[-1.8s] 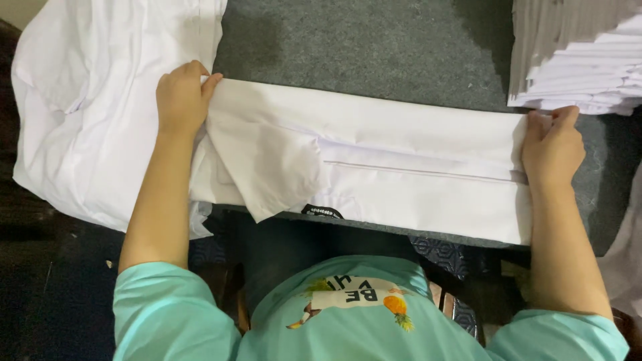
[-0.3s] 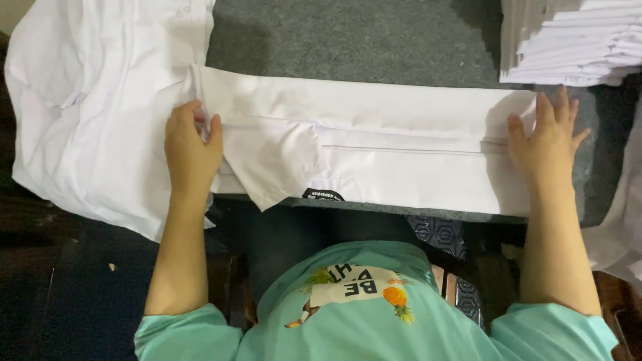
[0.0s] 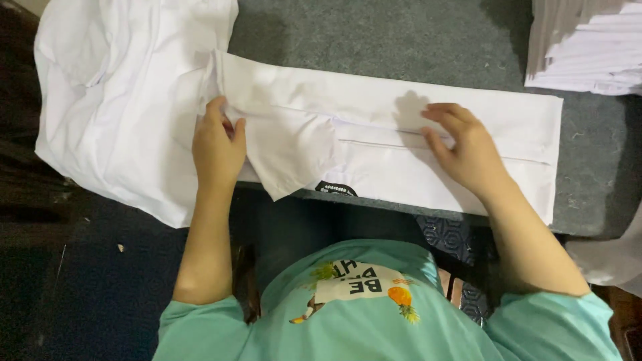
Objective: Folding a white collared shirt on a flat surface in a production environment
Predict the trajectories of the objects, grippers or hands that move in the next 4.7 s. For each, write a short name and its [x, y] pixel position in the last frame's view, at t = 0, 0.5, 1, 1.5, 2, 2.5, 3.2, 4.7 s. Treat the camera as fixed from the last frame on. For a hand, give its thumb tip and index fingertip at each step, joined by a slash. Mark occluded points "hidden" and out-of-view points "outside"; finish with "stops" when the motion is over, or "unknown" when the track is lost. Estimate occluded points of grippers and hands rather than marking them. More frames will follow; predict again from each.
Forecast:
left hand: [242, 124]/[223, 102] [300, 124]/[295, 105] [330, 132]/[335, 116] [332, 134]/[331, 119] [257, 80]/[241, 64] [218, 52]/[217, 72] [206, 54]/[191, 40] [281, 94]/[272, 73]
right hand: [426, 134]/[420, 119] [342, 113]/[342, 108] [406, 29]/outside [334, 113]/[330, 100] [323, 111]/[314, 82] [316, 128]/[304, 101] [307, 151]/[290, 109] [429, 122]/[440, 98]

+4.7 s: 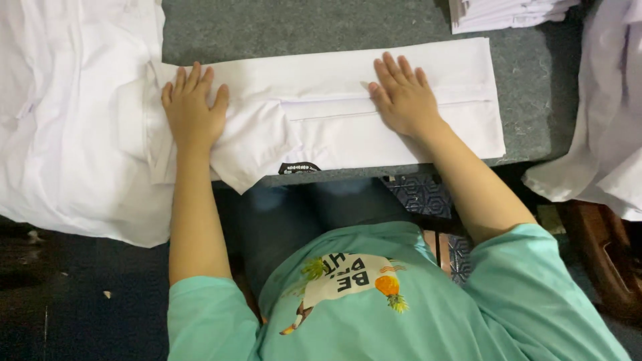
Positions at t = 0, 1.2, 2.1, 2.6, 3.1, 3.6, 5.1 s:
left hand: [224, 89]/[211, 71] [224, 89]/[211, 71] [222, 90]/[210, 74] [221, 89]/[213, 72] [218, 87]/[212, 72] [219, 86]/[213, 73] [205, 162]/[228, 133]
right hand: [370, 83]/[377, 60] [371, 134]/[374, 104] [297, 138]/[303, 111] [475, 94]/[495, 80] [380, 80]/[394, 50] [464, 55]/[479, 36] [310, 132]/[263, 117]

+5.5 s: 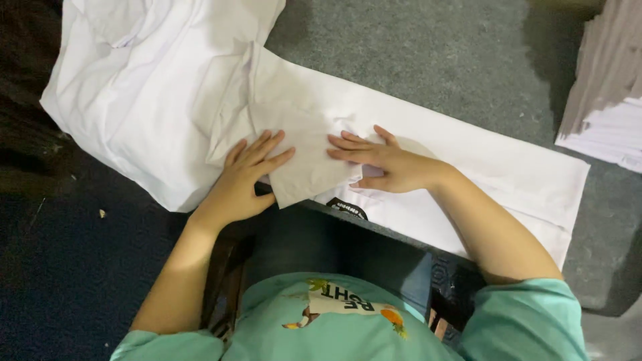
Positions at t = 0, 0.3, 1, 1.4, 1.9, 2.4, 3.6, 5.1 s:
left hand: [272, 197]/[293, 154] [274, 164]/[286, 147] [274, 116]/[264, 108] [306, 137]/[311, 125] [310, 143]/[298, 100] [326, 138]/[318, 105] [312, 114]/[310, 92] [331, 123]/[325, 98]
right hand: [353, 188]/[329, 154] [356, 152]/[351, 150] [363, 126]/[366, 137] [355, 137]/[362, 106] [332, 177]/[339, 126] [330, 174]/[334, 123] [347, 146]/[368, 96] [490, 181]/[508, 157]

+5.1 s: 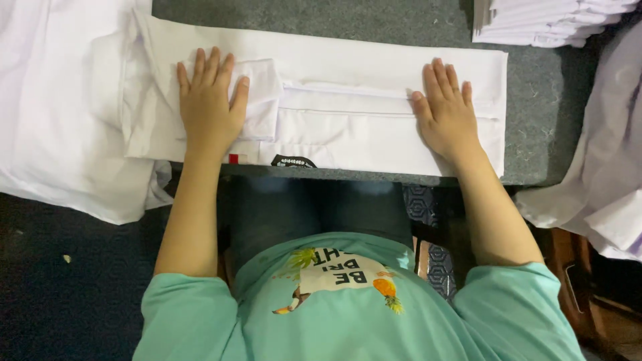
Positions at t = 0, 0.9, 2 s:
left hand: [244, 80]/[231, 56] [295, 91]/[301, 90] [451, 97]/[452, 67]
right hand: [416, 94]/[428, 66] [495, 110]/[494, 99] [508, 54]/[506, 79]

